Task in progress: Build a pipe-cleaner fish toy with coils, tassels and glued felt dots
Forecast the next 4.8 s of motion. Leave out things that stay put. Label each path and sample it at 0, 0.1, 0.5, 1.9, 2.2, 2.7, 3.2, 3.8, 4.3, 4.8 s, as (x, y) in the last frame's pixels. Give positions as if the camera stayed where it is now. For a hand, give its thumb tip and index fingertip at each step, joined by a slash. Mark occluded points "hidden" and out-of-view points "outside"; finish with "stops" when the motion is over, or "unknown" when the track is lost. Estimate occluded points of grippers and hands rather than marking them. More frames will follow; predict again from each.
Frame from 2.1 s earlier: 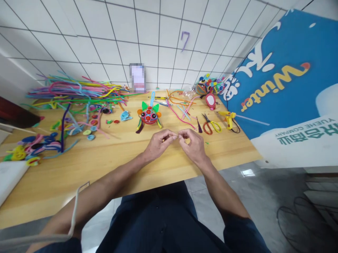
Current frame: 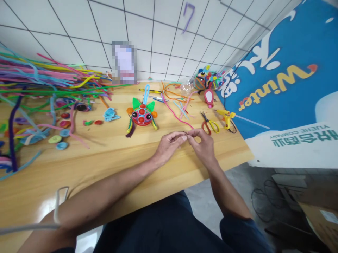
dark purple tassel: (186, 134) (184, 138) (182, 151) (183, 150) (180, 148) (184, 155) (184, 156) (184, 156) (231, 128) (186, 133)
left hand: (187, 137)/(186, 136) (186, 137)/(184, 137) (186, 136)/(180, 139) (189, 138)/(186, 142) (187, 136)/(184, 138) (191, 142)/(189, 146) (195, 144)/(191, 148) (194, 143)/(191, 145) (211, 240)/(213, 226) (154, 140)/(153, 139)
right hand: (188, 135)/(189, 134) (184, 137)/(185, 137) (180, 145)/(181, 146) (187, 137)/(187, 137) (184, 134)/(184, 135) (189, 141)/(189, 141) (192, 141)/(193, 144) (192, 143)/(192, 142) (236, 110)/(239, 113) (180, 120)/(181, 121)

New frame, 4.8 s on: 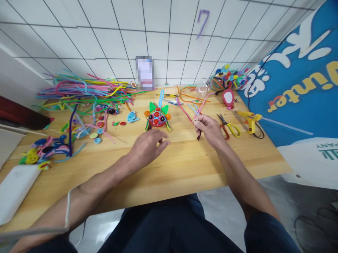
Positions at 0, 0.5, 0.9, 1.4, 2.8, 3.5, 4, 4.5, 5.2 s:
dark purple tassel: (199, 135) (200, 130) (202, 132) (202, 132) (202, 132) (202, 132) (202, 132) (202, 132) (188, 126)
yellow hot glue gun: (250, 118) (250, 118) (250, 118) hidden (178, 119) (177, 118) (217, 117) (245, 116) (235, 113)
left hand: (166, 140)/(166, 140) (163, 123)/(159, 111) (158, 129)/(153, 115) (160, 131)/(151, 120) stops
right hand: (193, 122)/(194, 123) (197, 129)/(195, 124) (246, 122)/(256, 124) unknown

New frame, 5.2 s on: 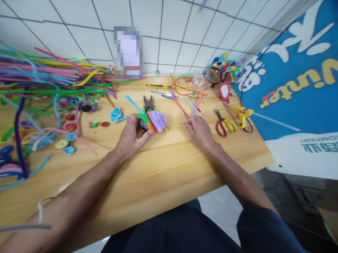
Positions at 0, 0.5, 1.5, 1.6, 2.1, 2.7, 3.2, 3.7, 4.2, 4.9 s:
dark purple tassel: (186, 124) (157, 135) stops
right hand: (188, 124)/(186, 126) (161, 126)/(157, 128) (159, 128)/(156, 130) stops

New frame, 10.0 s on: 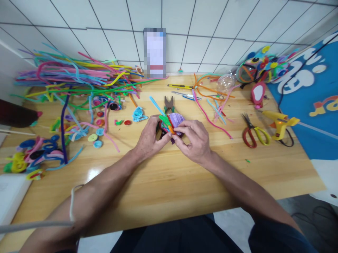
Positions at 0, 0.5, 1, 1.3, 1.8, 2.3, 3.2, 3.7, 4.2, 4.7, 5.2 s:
left hand: (170, 133)/(167, 123) (171, 133)/(167, 122) (170, 133)/(166, 123) (171, 132)/(167, 122) (171, 133)/(167, 122) (171, 133)/(167, 122) (170, 131)/(166, 123) (155, 120)/(153, 114) (147, 116)/(143, 108) (237, 224)/(233, 208) (185, 177)/(185, 180)
right hand: (174, 135)/(173, 132) (175, 133)/(173, 133) (175, 135)/(171, 133) (178, 132)/(172, 132) (179, 130)/(176, 134) (185, 129)/(179, 128) (185, 129)/(185, 123) (242, 129)/(235, 137) outside (234, 203)/(227, 193) (195, 191)/(188, 181)

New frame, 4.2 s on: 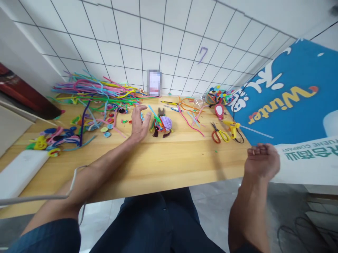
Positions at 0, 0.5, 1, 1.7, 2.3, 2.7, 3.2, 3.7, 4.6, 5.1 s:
colorful pipe-cleaner fish toy: (162, 124) (162, 124) (162, 124) (162, 124) (163, 124) (179, 102) (195, 75) (193, 79) (166, 118) (162, 122)
dark purple tassel: (166, 134) (166, 134) (166, 134) (166, 134) (169, 135) (182, 116) (202, 99) (200, 103) (175, 124) (174, 126)
left hand: (150, 112)/(147, 108) (197, 160)/(195, 151) (171, 142)/(171, 147) (156, 141)/(149, 150) (161, 151)/(156, 156) (163, 155)/(154, 158) (150, 118)/(149, 125) (150, 94)/(148, 100) (154, 116)/(151, 120) (157, 118)/(154, 117)
right hand: (266, 144)/(264, 149) (196, 151)/(194, 152) (177, 150)/(173, 147) (171, 146)/(169, 149) (161, 108)/(160, 112) (182, 80)/(188, 85) (202, 34)/(212, 45) (203, 37)/(206, 26) (165, 103)/(165, 104) (167, 105)/(167, 103)

